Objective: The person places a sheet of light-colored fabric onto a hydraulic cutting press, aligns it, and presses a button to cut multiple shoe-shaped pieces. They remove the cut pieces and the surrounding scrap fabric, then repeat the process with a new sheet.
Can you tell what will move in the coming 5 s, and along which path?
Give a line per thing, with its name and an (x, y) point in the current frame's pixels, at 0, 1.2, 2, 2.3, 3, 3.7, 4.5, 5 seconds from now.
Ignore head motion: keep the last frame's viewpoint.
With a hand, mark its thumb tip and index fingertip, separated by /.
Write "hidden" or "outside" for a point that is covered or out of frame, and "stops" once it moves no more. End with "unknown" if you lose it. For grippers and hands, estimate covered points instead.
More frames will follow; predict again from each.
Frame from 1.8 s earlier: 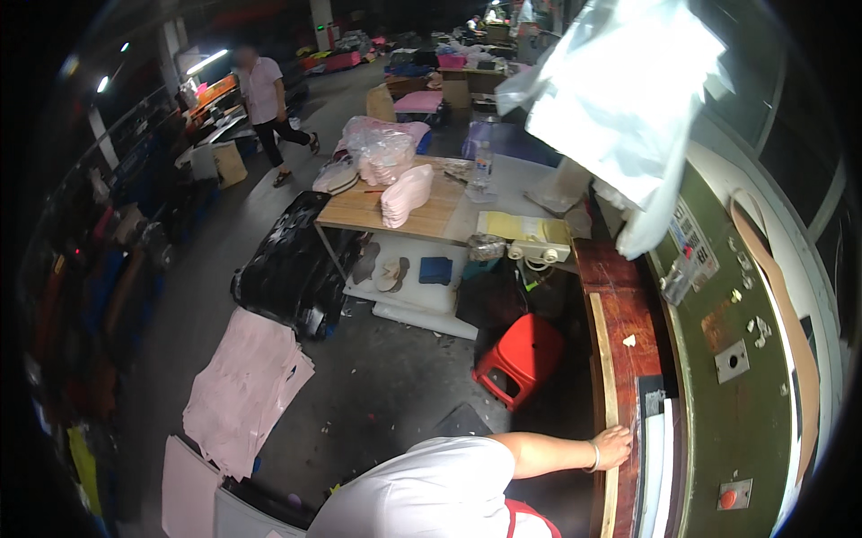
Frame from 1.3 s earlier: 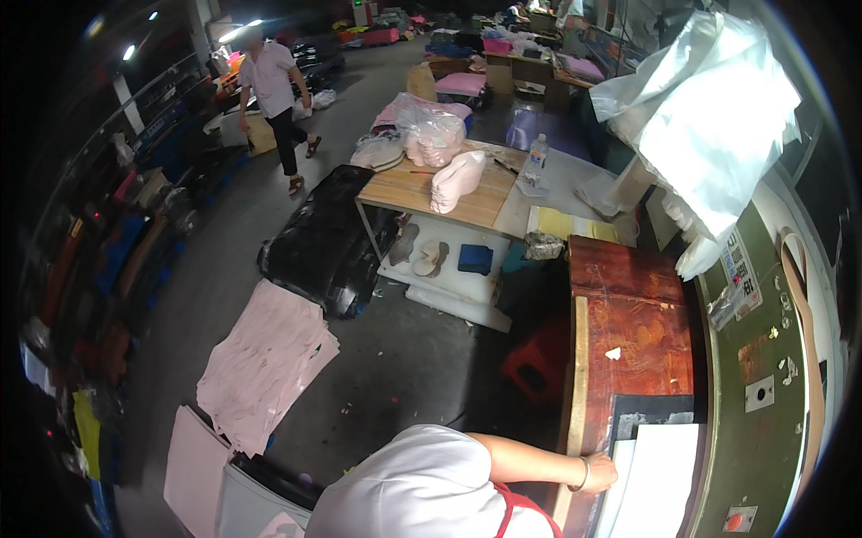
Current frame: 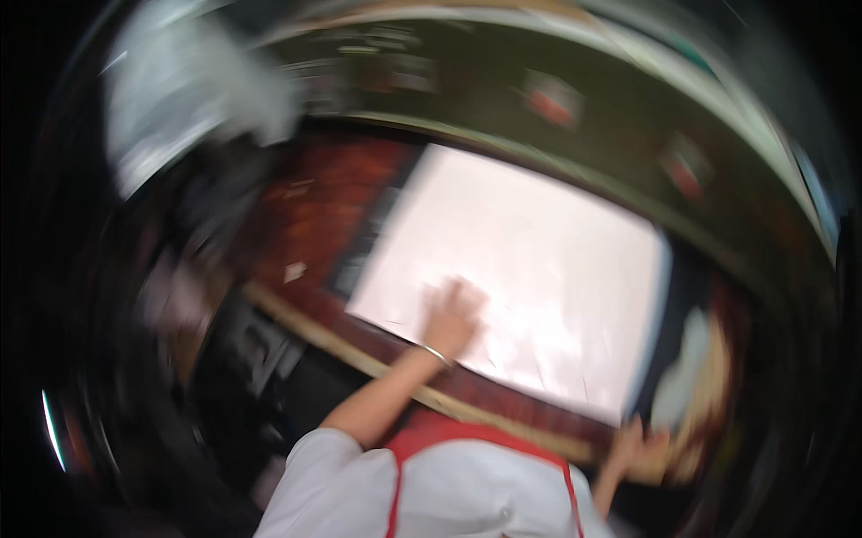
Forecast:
large pale pink fabric sheet: (512, 276) (550, 300) (562, 294) (559, 296) (589, 282) (574, 282) (582, 266) (577, 269)
stack of pink forked shoe pieces: hidden (604, 352) (593, 308) (530, 84) (557, 301) (476, 134) (531, 243) (478, 214)
left hand: (476, 326)/(479, 299) (595, 339)/(590, 335) (583, 369)/(586, 366) (476, 71)/(490, 78) (561, 321)/(567, 317) (520, 202)/(519, 210) (523, 225)/(516, 226) (479, 259)/(499, 247)
right hand: (628, 412)/(650, 411) (585, 406)/(571, 401) (585, 397)/(578, 380) (603, 396)/(592, 380) (557, 337)/(545, 324) (541, 351)/(535, 341) (552, 341)/(544, 324) (496, 344)/(492, 329)

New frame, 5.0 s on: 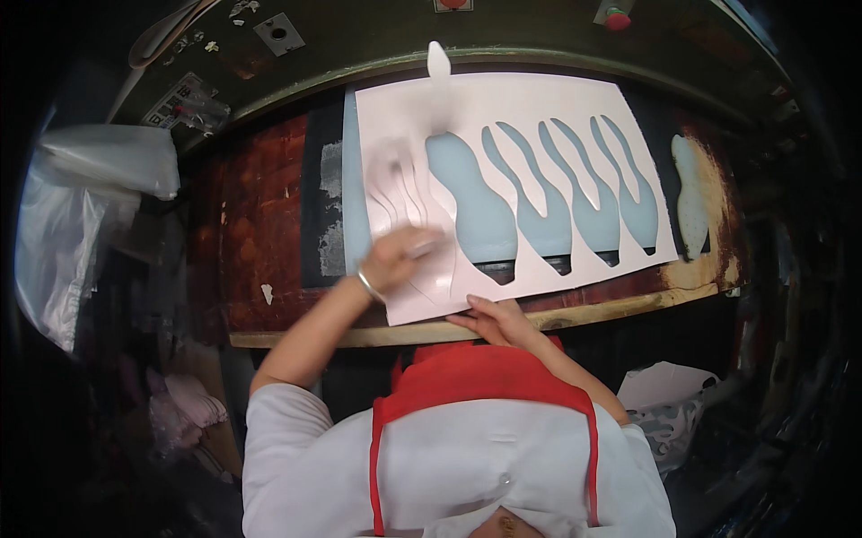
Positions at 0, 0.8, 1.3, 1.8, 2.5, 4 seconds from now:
large pale pink fabric sheet: (509, 188) (519, 175) (541, 188) (541, 188) (523, 178) (512, 206)
stack of pink forked shoe pieces: (401, 202) (199, 85) (357, 74) (370, 157) (264, 232) (306, 263)
left hand: (423, 239)/(435, 222) (117, 111)/(138, 82) outside (310, 111)/(336, 109) (301, 250)/(296, 230) (400, 223)/(372, 209)
right hand: (473, 293)/(462, 280) (476, 283)/(464, 289) (466, 189)/(495, 91) (439, 216)/(444, 162) (666, 238)/(675, 227) (711, 240)/(723, 221)

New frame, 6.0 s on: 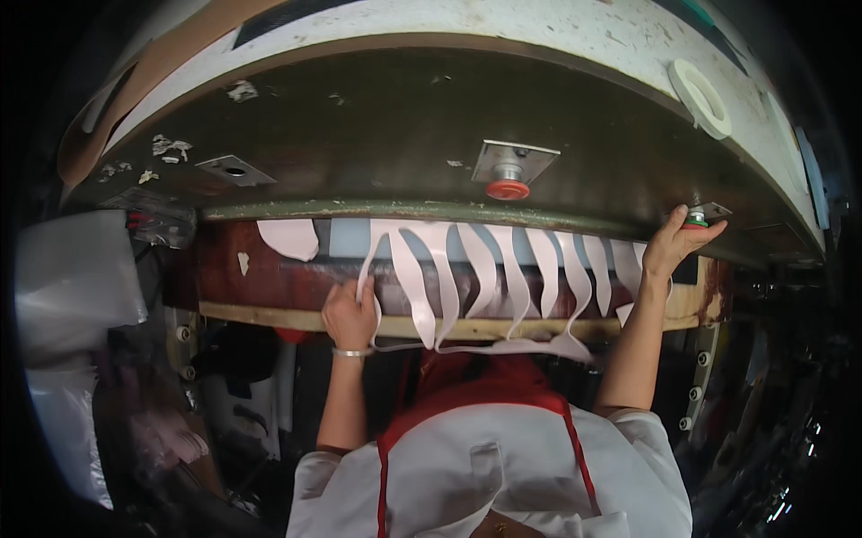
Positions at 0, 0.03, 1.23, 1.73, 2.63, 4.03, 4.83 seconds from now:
large pale pink fabric sheet: (498, 269) (499, 262) (509, 297) (506, 316) (511, 234) (438, 242) (453, 316)
grey sole-shaped cutting die: hidden hidden (411, 282) (478, 286) hidden (479, 219) (492, 289)
red-brown wooden sliding press table: (465, 276) (465, 272) (461, 290) (457, 304) (539, 231) (435, 254) (435, 331)
left hand: (369, 281)/(362, 293) (371, 273)/(364, 285) (377, 366)/(371, 375) (381, 372)/(375, 382) (305, 230)/(312, 225) (287, 333)/(285, 333) (263, 348)/(265, 356)
right hand: (677, 202)/(719, 220) (679, 204)/(721, 220) (418, 339)/(440, 291) (478, 338)/(512, 304) (651, 261)/(654, 269) (463, 296)/(513, 245) (692, 213)/(751, 241)

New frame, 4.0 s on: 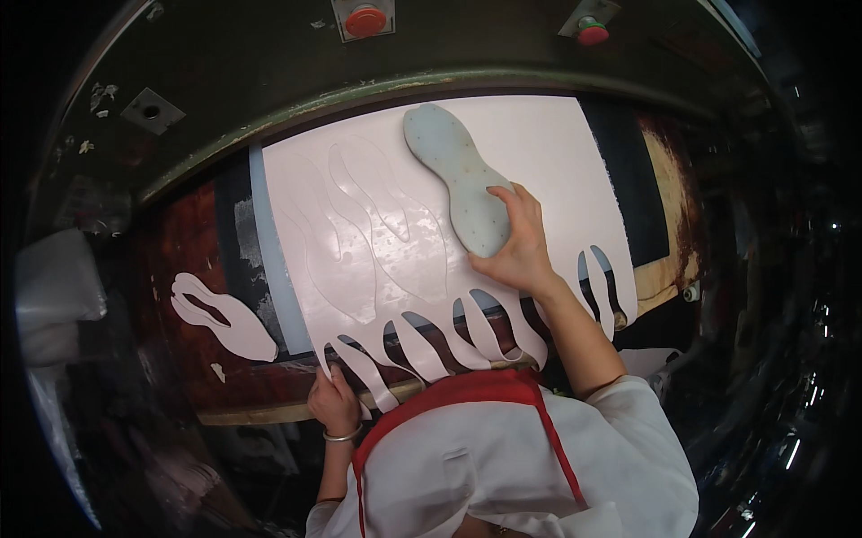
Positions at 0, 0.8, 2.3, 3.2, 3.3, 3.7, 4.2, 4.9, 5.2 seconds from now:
large pale pink fabric sheet: (438, 242) (474, 293) (481, 330) (491, 320) (478, 312) (476, 304) (459, 325) (457, 330) (464, 337)
grey sole-shaped cutting die: (462, 179) (491, 221) (566, 270) (558, 248) (558, 248) (558, 248) (558, 248) (605, 265) (609, 252)
red-brown wooden sliding press table: (438, 262) (465, 320) (481, 348) (492, 337) (473, 328) (467, 327) (468, 330) (470, 344) (479, 338)
left hand: (334, 367)/(331, 372) (318, 371)/(320, 387) (376, 467)/(377, 466) (339, 392)/(342, 401) (322, 373)/(323, 383) (305, 375)/(312, 382) (320, 430)/(329, 437) (339, 488)/(353, 496) (336, 482)/(348, 491)
right hand: (474, 249)/(491, 188) (585, 114)/(639, 110) (588, 340)/(596, 276) (629, 143)/(681, 135) (609, 156)/(669, 143) (616, 245)/(617, 247) (596, 304)/(623, 267) (605, 330)/(633, 276) (604, 304)/(637, 251)

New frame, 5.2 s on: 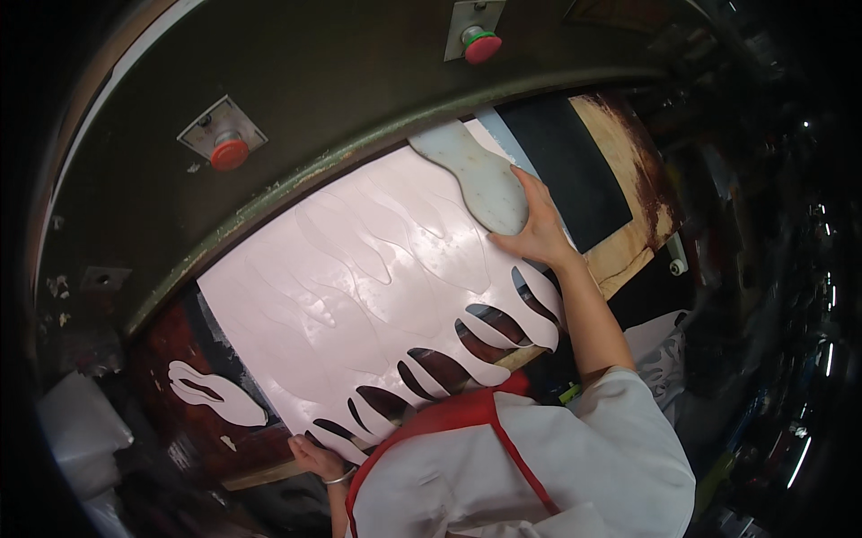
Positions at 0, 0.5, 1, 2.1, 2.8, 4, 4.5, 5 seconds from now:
large pale pink fabric sheet: (384, 289) (351, 250) (355, 243) (390, 283) (378, 258) (378, 293) (366, 290) (376, 301)
grey sole-shaped cutting die: (475, 175) (436, 128) hidden (504, 227) (602, 243) stops
stack of pink forked shoe pieces: hidden hidden hidden hidden (441, 216) (269, 354) (374, 328) (122, 346)
red-brown wooden sliding press table: (404, 289) (386, 272) (400, 229) (376, 248) stops
left hand: (293, 437)/(307, 446) (227, 343)/(240, 354) (228, 331)/(221, 326) (278, 371)/(287, 365) (431, 237)/(419, 226) (324, 362)/(306, 326) (414, 367)/(415, 341) (146, 395)/(146, 345)
right hand: (498, 228)/(517, 168) (431, 58)/(505, 28) (466, 166)/(480, 176) (508, 262)/(526, 215) (529, 294)/(540, 281) (466, 358)/(480, 360) (460, 332)/(464, 356) (418, 400)/(417, 375)

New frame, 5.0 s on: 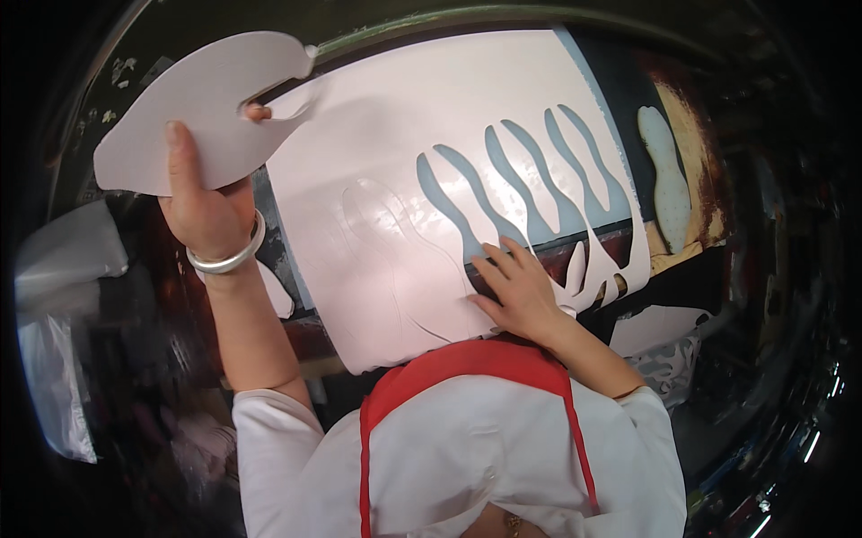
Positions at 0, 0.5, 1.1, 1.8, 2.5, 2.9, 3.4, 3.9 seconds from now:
large pale pink fabric sheet: (451, 188) (443, 193) (451, 206) (445, 197) (395, 210) (449, 208) (477, 197) (486, 205)
grey sole-shaped cutting die: (665, 179) (665, 179) (665, 179) (665, 179) (665, 179) (665, 179) (680, 205) (697, 207)
stack of pink forked shoe pieces: (202, 114) (403, 263) (181, 243) (337, 276) (259, 305) stops
left hand: (212, 132)/(238, 100) (433, 314)/(444, 287) (192, 296)/(214, 215) (310, 278)/(324, 258) (288, 330)/(290, 310) (349, 326)/(327, 301) (352, 241)/(334, 213) (400, 277)/(380, 242)
right hand: (476, 295)/(482, 260) (479, 263)/(486, 302) (433, 342)/(433, 315) (402, 367)/(377, 341) (499, 295)/(486, 268) (654, 251)/(666, 234) (654, 258)/(683, 229) (684, 260)/(700, 229)

